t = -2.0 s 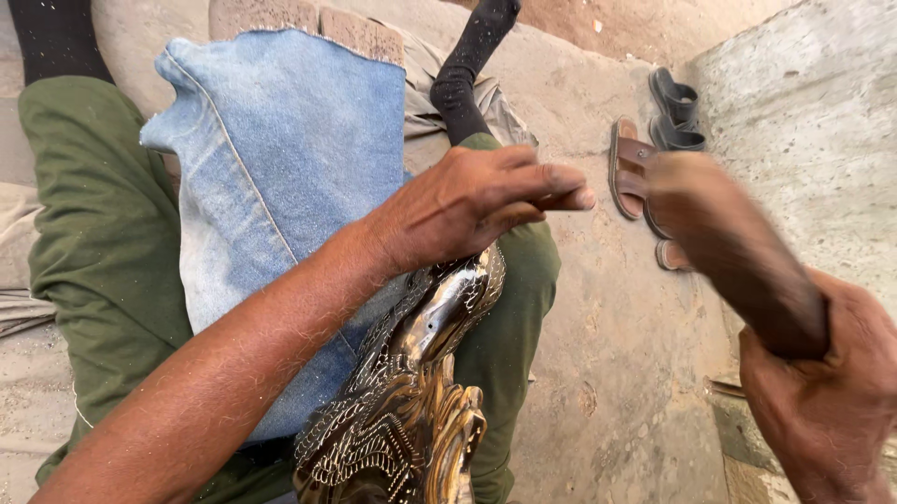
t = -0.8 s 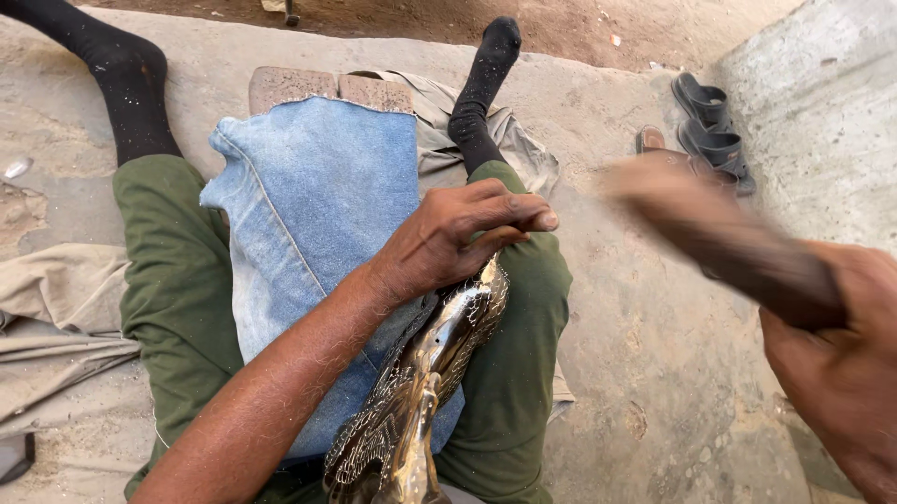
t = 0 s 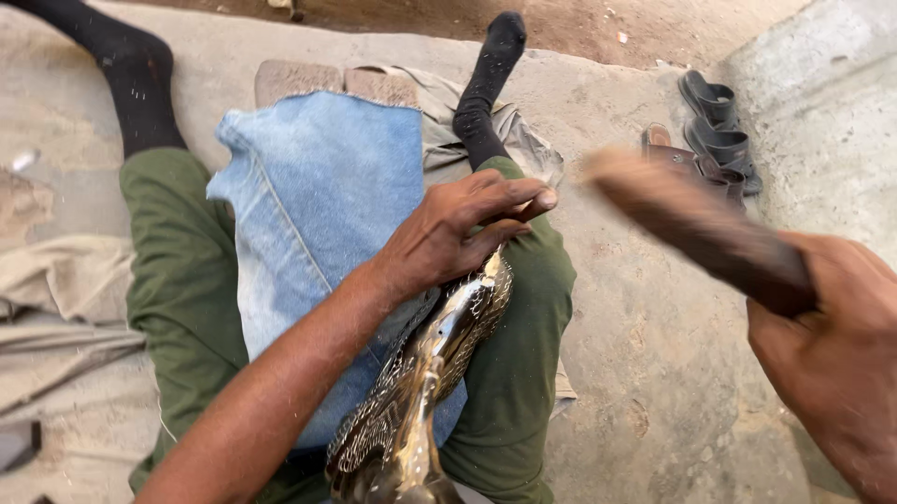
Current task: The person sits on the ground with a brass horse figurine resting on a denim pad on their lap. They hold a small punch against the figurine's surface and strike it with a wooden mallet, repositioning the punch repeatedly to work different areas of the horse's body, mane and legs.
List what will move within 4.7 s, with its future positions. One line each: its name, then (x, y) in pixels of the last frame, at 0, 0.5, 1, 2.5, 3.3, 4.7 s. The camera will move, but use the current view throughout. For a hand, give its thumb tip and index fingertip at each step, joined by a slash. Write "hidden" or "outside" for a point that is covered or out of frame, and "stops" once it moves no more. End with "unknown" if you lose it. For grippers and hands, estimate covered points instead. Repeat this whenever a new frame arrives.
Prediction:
brass horse figurine: (432, 358) (432, 358) (432, 358) (432, 358) (432, 358) (413, 409)
small engraving punch: (527, 209) (535, 207) (533, 205) (540, 204) (533, 198) (231, 220)
wooden mallet stick: (704, 234) (725, 229) (814, 212) (772, 213) (765, 230) hidden
left hand: (525, 232)/(551, 188) (527, 233)/(556, 187) (524, 232)/(551, 176) (527, 230)/(550, 180) (518, 225)/(542, 168) (228, 297)/(281, 280)
right hand: (759, 287)/(774, 246) (752, 289)/(771, 262) (734, 268)/(757, 255) (717, 255)/(741, 226) (726, 211)/(769, 183) (503, 337)/(521, 308)

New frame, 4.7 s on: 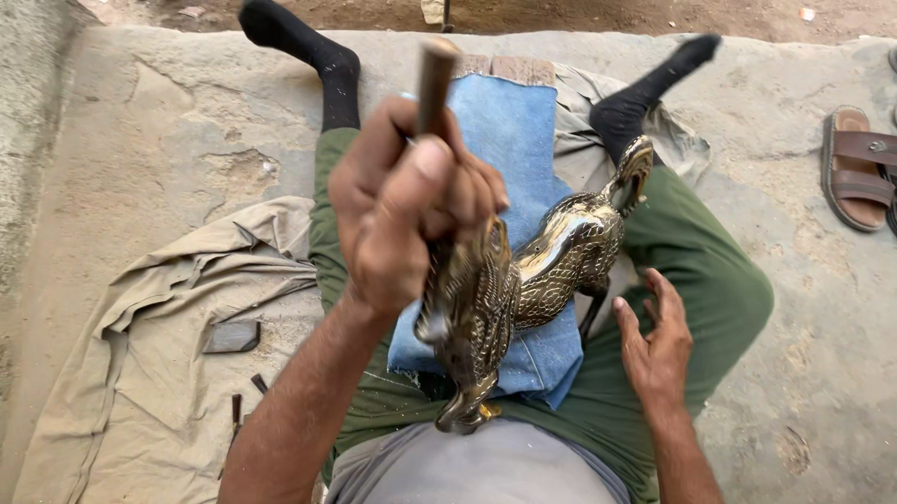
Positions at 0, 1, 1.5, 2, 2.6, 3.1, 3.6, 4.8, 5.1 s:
brass horse figurine: (533, 280) (464, 210) (461, 226) (481, 276) (472, 275) stops
small engraving punch: (435, 95) (266, 74) (254, 119) (250, 222) (204, 244) (322, 225) (349, 210) (403, 248) (401, 248)
wooden mallet stick: hidden hidden hidden hidden hidden hidden (721, 398) (574, 249) (560, 247)
left hand: (428, 145)/(455, 146) (246, 46)/(270, 53) (247, 111)/(263, 115) (252, 227)/(269, 226) (224, 258)/(220, 243) (334, 249)/(347, 218) (362, 248)/(364, 204) (395, 262)/(406, 234) (392, 272)/(404, 232)
right hand: (623, 301)/(646, 275) (603, 173)/(590, 200) (614, 222)/(601, 215) (642, 235)/(633, 220) (770, 254)/(766, 246) (699, 315)/(696, 314) (680, 332)/(683, 331) (562, 306)/(574, 284) (565, 303)/(587, 281)

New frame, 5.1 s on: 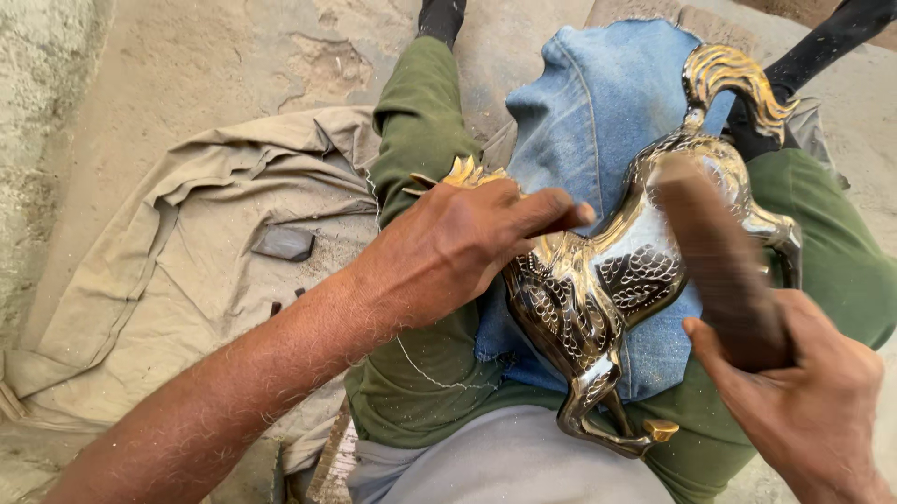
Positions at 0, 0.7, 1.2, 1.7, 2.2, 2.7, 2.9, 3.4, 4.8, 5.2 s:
small engraving punch: (563, 220) (562, 225) (557, 218) (562, 224) (557, 235) (567, 236) (570, 241) (572, 240) (574, 244) (563, 245)
wooden mallet stick: (720, 266) (721, 276) (821, 260) (796, 256) (689, 284) (718, 285) (704, 284) (753, 274) (827, 258) (713, 294)
left hand: (540, 245)/(576, 202) (534, 249)/(566, 203) (545, 246)/(578, 202) (546, 252)/(576, 204) (540, 254)/(583, 213) (541, 259)/(576, 224) (539, 258)/(580, 223) (542, 258)/(580, 217) (550, 277)/(582, 230) (548, 269)/(580, 227)
right hand: (704, 331)/(742, 315) (703, 335)/(739, 320) (708, 328)/(737, 316) (711, 335)/(740, 313) (718, 344)/(752, 328) (730, 338)/(770, 319) (736, 350)/(775, 335) (735, 342)/(760, 319) (748, 339)/(774, 333) (753, 347)/(791, 322)

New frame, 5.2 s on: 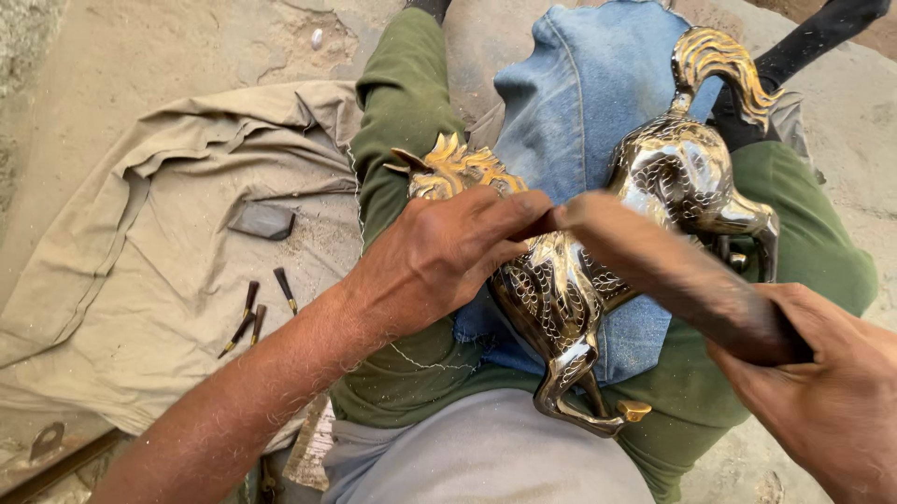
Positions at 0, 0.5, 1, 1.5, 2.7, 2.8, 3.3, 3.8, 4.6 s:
small engraving punch: (538, 225) (541, 219) (548, 216) (546, 224) (551, 198) (556, 214) (558, 226) (566, 232) (591, 219)
wooden mallet stick: (684, 280) (852, 256) (832, 239) (801, 246) (780, 265) (735, 274) (796, 324) (743, 309) (836, 323)
left hand: (523, 250)/(555, 208) (532, 253)/(558, 204) (530, 252)/(556, 193) (530, 253)/(556, 195) (539, 222)/(579, 189) (529, 227)/(583, 199) (528, 233)/(582, 216) (546, 233)/(572, 226) (580, 237)/(591, 218)
right hand: (718, 331)/(756, 307) (739, 324)/(766, 329) (722, 321)/(757, 313) (720, 332)/(767, 320) (667, 341)/(698, 329) (656, 348)/(683, 338) (672, 344)/(692, 340) (657, 356)/(674, 353) (725, 362)/(751, 352)

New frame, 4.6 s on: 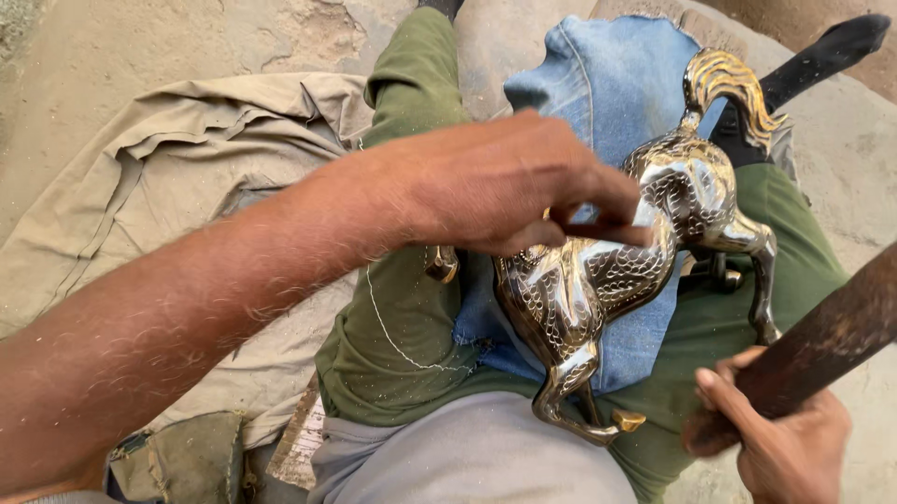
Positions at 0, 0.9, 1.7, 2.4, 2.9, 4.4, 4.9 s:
small engraving punch: (603, 232) (593, 282) (589, 275) (590, 267) (585, 262) (584, 245) (584, 241)
wooden mallet stick: (820, 343) (807, 397) (759, 355) (804, 388) (674, 339) (669, 334) (671, 332)
left hand: (591, 249)/(603, 231) (543, 289)/(612, 275) (550, 286)/(614, 272) (547, 279)/(619, 257) (537, 269)/(604, 250) (539, 245)/(612, 233) (536, 246)/(618, 229)
right hand: (713, 375)/(738, 366) (669, 490)/(694, 457) (669, 466)/(684, 419) (661, 453)/(671, 415) (652, 443)/(652, 410) (650, 422)/(642, 390) (655, 438)/(644, 404)

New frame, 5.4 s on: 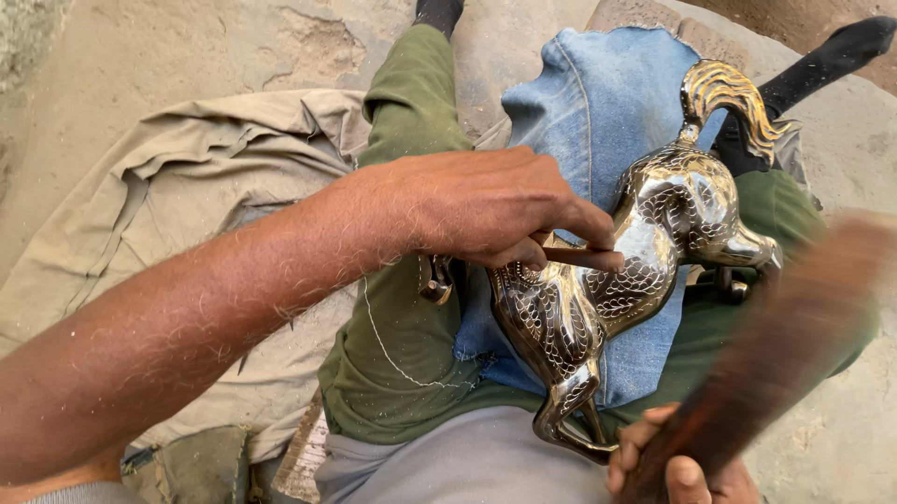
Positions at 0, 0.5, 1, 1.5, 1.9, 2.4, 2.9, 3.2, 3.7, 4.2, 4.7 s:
small engraving punch: (577, 256) (576, 252) (573, 251) (572, 250) (584, 209) (571, 220) (573, 226) (569, 223) (569, 229) (569, 230) (463, 142)
wooden mallet stick: (764, 364) (771, 353) (654, 334) (754, 381) (738, 319) (749, 299) (751, 336) (638, 323) (632, 330) (697, 336) (792, 434)
left hand: (539, 270)/(622, 245) (553, 264)/(626, 245) (552, 262)/(616, 244) (542, 250)/(607, 241) (556, 241)/(610, 196) (540, 247)/(606, 207) (536, 243)/(600, 210) (540, 239)/(602, 210) (534, 242)/(598, 216) (536, 253)/(592, 227) (490, 194)/(489, 98)
right hand: (673, 446)/(661, 408) (654, 448)/(643, 412) (648, 446)/(641, 413) (642, 436)/(632, 393) (673, 423)/(700, 370) (655, 387)/(681, 339) (669, 419)/(668, 375) (634, 419)/(633, 378) (628, 434)/(623, 396) (661, 447)/(646, 396) (706, 447)/(739, 423)

